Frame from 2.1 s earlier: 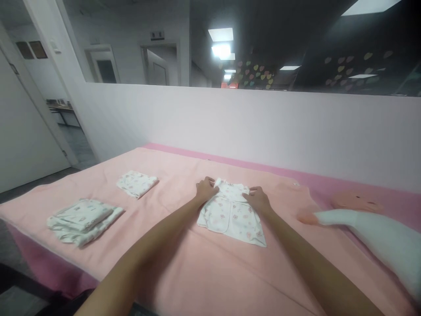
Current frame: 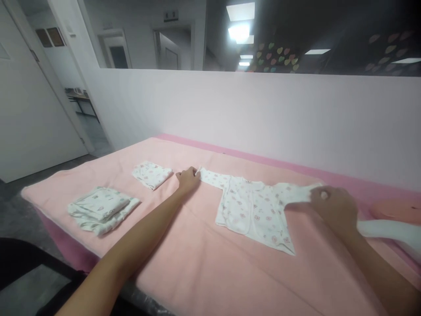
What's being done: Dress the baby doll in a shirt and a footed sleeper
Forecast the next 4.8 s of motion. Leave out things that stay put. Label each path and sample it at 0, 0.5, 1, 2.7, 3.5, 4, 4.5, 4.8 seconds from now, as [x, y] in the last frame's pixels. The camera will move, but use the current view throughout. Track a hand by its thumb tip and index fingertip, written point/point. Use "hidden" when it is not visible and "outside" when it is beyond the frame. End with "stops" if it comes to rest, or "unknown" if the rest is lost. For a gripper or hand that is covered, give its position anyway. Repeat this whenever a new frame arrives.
white patterned baby shirt: [252, 208] [252, 210] [251, 208] [245, 203] [249, 199] [253, 201] [256, 203] [257, 206]
left hand: [199, 172]/[198, 174] [198, 171]/[196, 172] [196, 170]/[195, 170] [197, 165]/[200, 160] [246, 186]/[243, 183] [253, 185]/[248, 186] unknown

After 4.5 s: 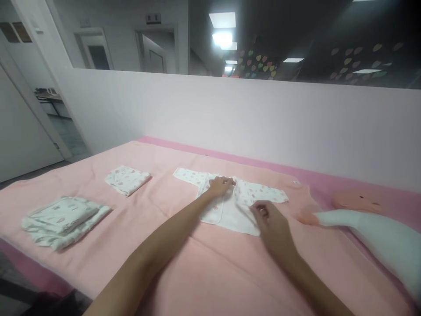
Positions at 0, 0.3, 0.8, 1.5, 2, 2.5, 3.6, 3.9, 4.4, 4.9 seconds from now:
right hand: [253, 209]/[256, 210] [284, 219]/[286, 213] [280, 224]/[278, 218] [265, 236]/[259, 215] [263, 242]/[256, 217] [232, 220]/[238, 231] [194, 196]/[195, 197] [195, 216]/[187, 211] [192, 219]/[185, 212] [192, 228]/[185, 212]

